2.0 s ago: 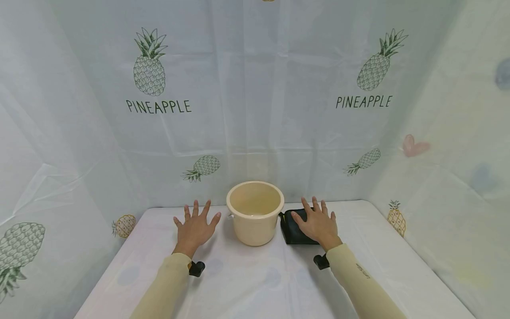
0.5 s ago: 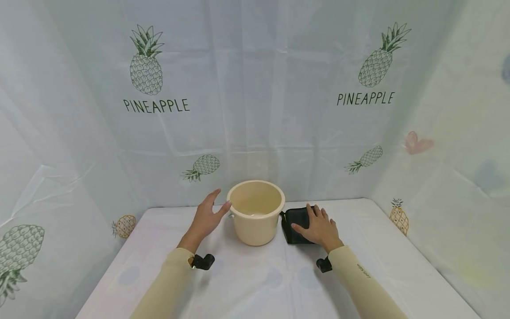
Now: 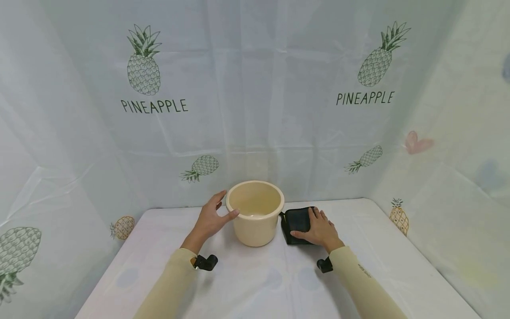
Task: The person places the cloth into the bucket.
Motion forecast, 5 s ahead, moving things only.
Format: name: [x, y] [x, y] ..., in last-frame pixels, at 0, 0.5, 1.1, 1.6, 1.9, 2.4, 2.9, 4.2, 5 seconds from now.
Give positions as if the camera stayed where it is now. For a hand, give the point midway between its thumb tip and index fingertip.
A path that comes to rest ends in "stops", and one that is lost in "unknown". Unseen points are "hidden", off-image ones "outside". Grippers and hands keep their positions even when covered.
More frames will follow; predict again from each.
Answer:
dark folded cloth: [298, 225] [298, 225] [300, 226] [300, 226] [300, 226] [299, 226] [298, 225] [300, 223] [303, 207]
right hand: [304, 223] [306, 228] [307, 231] [307, 232] [308, 233] [308, 235] [309, 235] [313, 229] [315, 213]

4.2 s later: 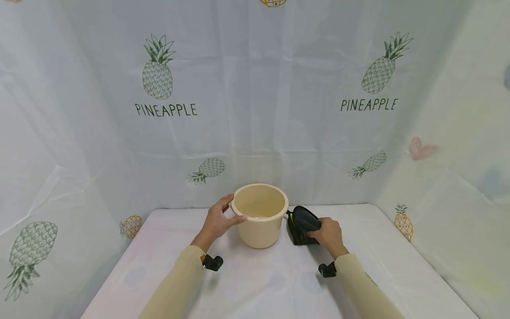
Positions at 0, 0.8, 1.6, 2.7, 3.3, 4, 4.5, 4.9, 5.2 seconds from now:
dark folded cloth: [304, 225] [307, 209] [307, 196] [312, 181] [305, 180] [283, 178] [268, 178] [261, 179] [260, 179]
right hand: [317, 232] [319, 216] [320, 203] [326, 187] [318, 186] [294, 183] [279, 184] [271, 184] [270, 183]

